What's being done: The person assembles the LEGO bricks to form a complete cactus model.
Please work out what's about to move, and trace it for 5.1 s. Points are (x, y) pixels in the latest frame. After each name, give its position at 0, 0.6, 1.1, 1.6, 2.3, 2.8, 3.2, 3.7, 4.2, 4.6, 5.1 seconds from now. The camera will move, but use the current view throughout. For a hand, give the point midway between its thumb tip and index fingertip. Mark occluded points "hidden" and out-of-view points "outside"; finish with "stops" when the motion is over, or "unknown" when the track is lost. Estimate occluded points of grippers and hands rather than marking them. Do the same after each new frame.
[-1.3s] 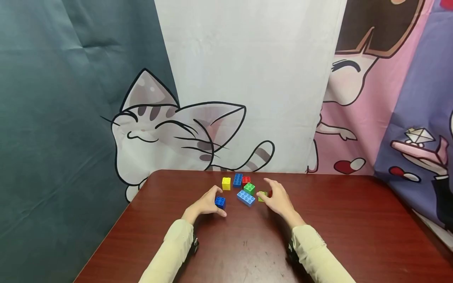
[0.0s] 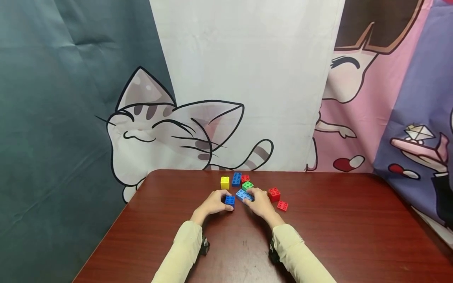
small dark blue square brick: (230, 201) (233, 200) (234, 199) (235, 200) (239, 200) (240, 201) (242, 203) stops
left hand: (232, 204) (236, 203) (237, 202) (238, 202) (241, 201) (243, 201) (245, 203) stops

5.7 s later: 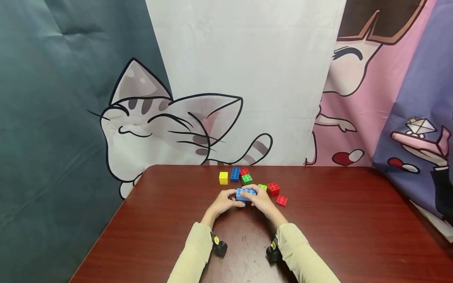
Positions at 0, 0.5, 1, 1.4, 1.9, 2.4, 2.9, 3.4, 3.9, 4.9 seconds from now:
lime green square brick: (263, 188) (263, 188) (263, 188) (263, 188) (261, 189) (261, 189) (263, 186) (260, 176) (247, 179) (243, 183)
tall red square brick: (274, 189) (274, 189) (277, 187) (279, 186) stops
right hand: (241, 191) (245, 187) (255, 182) (259, 182) (262, 183) (261, 187) (262, 187) (258, 176) (246, 178) (241, 184)

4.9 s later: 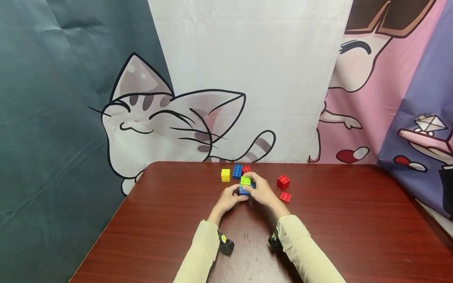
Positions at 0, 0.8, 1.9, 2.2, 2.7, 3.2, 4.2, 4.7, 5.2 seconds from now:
yellow square brick: (226, 175) (226, 175) (226, 175) (226, 175) (226, 175) (226, 175) (220, 167) stops
left hand: (247, 193) (247, 193) (247, 192) (247, 193) (246, 193) (235, 179) (235, 173) (236, 173) (230, 174)

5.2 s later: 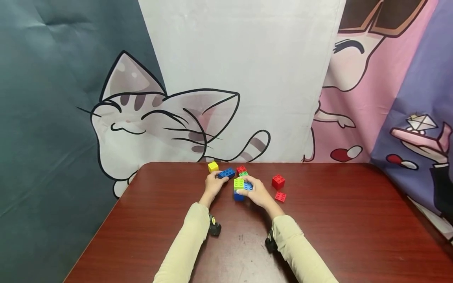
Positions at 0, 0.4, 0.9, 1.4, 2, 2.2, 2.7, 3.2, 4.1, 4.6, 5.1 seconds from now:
long dark blue brick: (226, 174) (225, 173) (228, 173) (232, 177) stops
left hand: (225, 175) (222, 174) (224, 173) (228, 175) (229, 174) (230, 174) (231, 175) (234, 175) stops

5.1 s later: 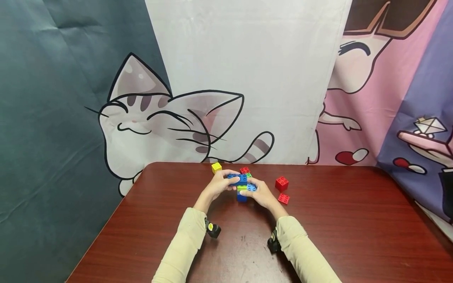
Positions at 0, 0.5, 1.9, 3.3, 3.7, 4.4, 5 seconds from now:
left hand: (239, 178) (240, 179) (239, 180) (239, 180) (239, 178) (237, 178) (220, 171)

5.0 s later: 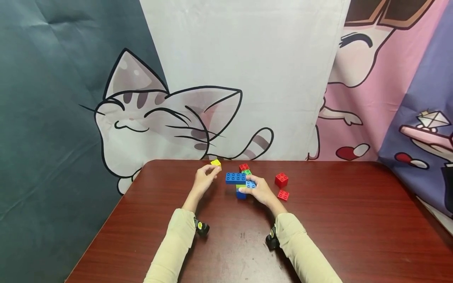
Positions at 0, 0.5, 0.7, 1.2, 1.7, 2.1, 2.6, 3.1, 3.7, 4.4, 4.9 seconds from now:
yellow square brick: (216, 164) (216, 165) (216, 165) (215, 165) (216, 165) (216, 165) (213, 165) (211, 171) (207, 170) (211, 167) (220, 169)
left hand: (218, 168) (215, 168) (214, 166) (213, 165) (215, 164) (215, 166) (213, 165) (211, 171) (206, 170) (211, 166) (220, 168)

